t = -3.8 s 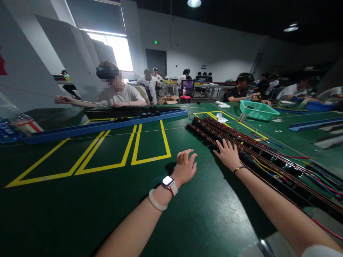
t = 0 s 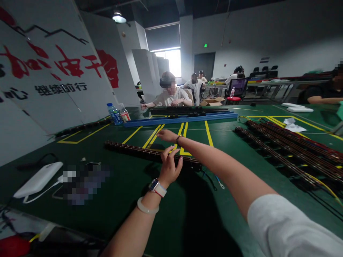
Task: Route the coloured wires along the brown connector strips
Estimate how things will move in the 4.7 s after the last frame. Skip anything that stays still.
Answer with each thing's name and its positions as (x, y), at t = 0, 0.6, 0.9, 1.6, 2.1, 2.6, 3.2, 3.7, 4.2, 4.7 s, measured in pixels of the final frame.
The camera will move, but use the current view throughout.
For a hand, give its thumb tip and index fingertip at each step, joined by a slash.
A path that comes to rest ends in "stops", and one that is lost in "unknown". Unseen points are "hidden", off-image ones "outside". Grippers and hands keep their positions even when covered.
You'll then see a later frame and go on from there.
long brown connector strip with red and blue wires: (150, 153) (153, 154) (158, 154) (156, 155) (155, 154) (152, 154) (153, 153) (153, 154) (157, 154) (158, 156)
left hand: (180, 159)/(179, 150) (203, 168)/(202, 169) (228, 176)/(226, 188) (213, 170)/(214, 172) (212, 168)/(216, 172) (214, 171)/(218, 178) (212, 170)/(216, 178) (213, 170)/(216, 175) (214, 175)/(210, 184) (211, 179)/(205, 184)

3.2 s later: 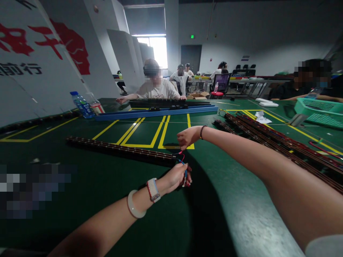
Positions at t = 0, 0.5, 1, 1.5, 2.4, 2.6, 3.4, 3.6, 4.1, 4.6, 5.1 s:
long brown connector strip with red and blue wires: (123, 149) (121, 150) (127, 150) (128, 153) (126, 155) (126, 156) (129, 154) (128, 154) (127, 154) stops
left hand: (187, 164)/(190, 170) (188, 163)/(191, 168) (189, 168)/(184, 177) (185, 172)/(179, 178) (152, 160)/(152, 150) (172, 168)/(168, 170) (192, 162)/(201, 171) (191, 163)/(197, 166) (189, 164)/(195, 167) (192, 167)/(197, 169) (195, 171)/(197, 171)
right hand: (183, 145)/(182, 149) (201, 149)/(199, 146) (199, 158)/(194, 152) (199, 159)/(195, 152) (179, 175)/(182, 154) (181, 172)/(184, 159) (190, 163)/(192, 165) (190, 165)/(192, 166) (191, 171)/(189, 167) (195, 173)/(195, 177) (194, 172)/(186, 170)

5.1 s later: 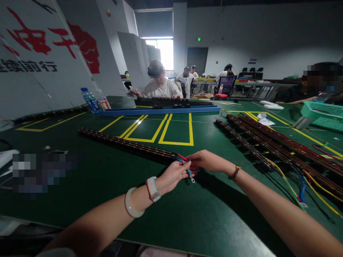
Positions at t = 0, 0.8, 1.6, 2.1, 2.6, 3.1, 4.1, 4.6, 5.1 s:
left hand: (191, 163)/(194, 164) (187, 163)/(189, 167) (189, 168)/(188, 172) (191, 169)/(184, 172) (188, 161)/(181, 167) (190, 163)/(192, 172) (188, 163)/(194, 165) (188, 164)/(194, 170) (188, 164)/(192, 171)
right hand: (191, 164)/(183, 163) (188, 148)/(185, 149) (196, 159)/(189, 151) (196, 159)/(190, 151) (186, 171)/(186, 150) (188, 164)/(189, 158) (189, 165)/(190, 166) (191, 163)/(186, 162) (188, 152)/(187, 153)

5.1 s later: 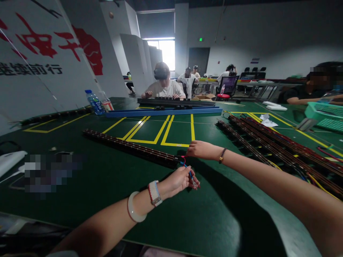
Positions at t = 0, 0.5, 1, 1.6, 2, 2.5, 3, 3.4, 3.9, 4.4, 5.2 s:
left hand: (190, 166)/(194, 174) (193, 168)/(197, 173) (192, 170)/(192, 179) (192, 171)/(187, 182) (188, 158)/(188, 181) (193, 167)/(194, 168) (192, 164)/(194, 166) (192, 163)/(195, 165) (193, 163)/(198, 167) (193, 163)/(198, 167) (191, 166)/(189, 175)
right hand: (190, 154)/(190, 155) (201, 152)/(199, 147) (200, 164)/(192, 158) (199, 163)/(192, 158) (187, 181)/(187, 156) (192, 166)/(194, 162) (192, 167)/(193, 169) (193, 167)/(192, 162) (196, 157)/(193, 156) (193, 156)/(190, 155) (201, 164)/(195, 154)

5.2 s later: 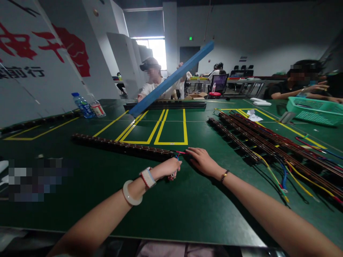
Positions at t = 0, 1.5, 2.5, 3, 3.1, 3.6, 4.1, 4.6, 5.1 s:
left hand: (183, 162)/(181, 171) (187, 158)/(192, 160) (186, 159)/(191, 160) (188, 163)/(195, 165) (189, 163)/(195, 166) (186, 161)/(192, 163) (186, 163)/(183, 175) (190, 173)/(178, 179) (188, 179)/(183, 182)
right hand: (192, 160)/(186, 151) (187, 161)/(189, 161) (190, 163)/(185, 162) (185, 155)/(183, 155) (184, 154)/(182, 155) (197, 151)/(195, 148) (191, 159)/(186, 156) (190, 153)/(187, 151) (169, 156)/(173, 151)

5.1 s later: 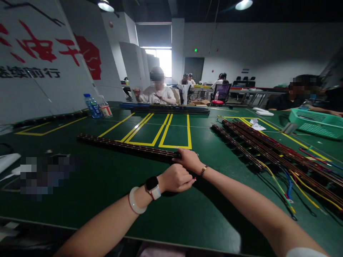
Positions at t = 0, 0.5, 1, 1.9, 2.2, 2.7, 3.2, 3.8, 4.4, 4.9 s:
long brown connector strip with red and blue wires: (130, 146) (141, 133) (152, 129) (156, 128) stops
short brown connector strip with yellow and green wires: (235, 145) (235, 145) (235, 145) (231, 143) (232, 138) (176, 138) (136, 155) (143, 157) stops
left hand: (193, 182)/(187, 185) (192, 181)/(185, 183) (191, 180)/(184, 180) (191, 178)/(184, 181) (191, 178)/(184, 180) (193, 183)/(185, 184) (193, 198)/(185, 195) (198, 173)/(201, 189) (188, 164)/(194, 167) (191, 168)/(193, 174)
right hand: (173, 159)/(177, 154) (185, 133)/(187, 130) (190, 131)/(192, 129) (230, 147)/(239, 147) (232, 140)/(241, 141) (181, 144)/(188, 141) (146, 162)/(149, 149) (187, 169)/(187, 171) (188, 169)/(189, 171) (189, 163)/(185, 160)

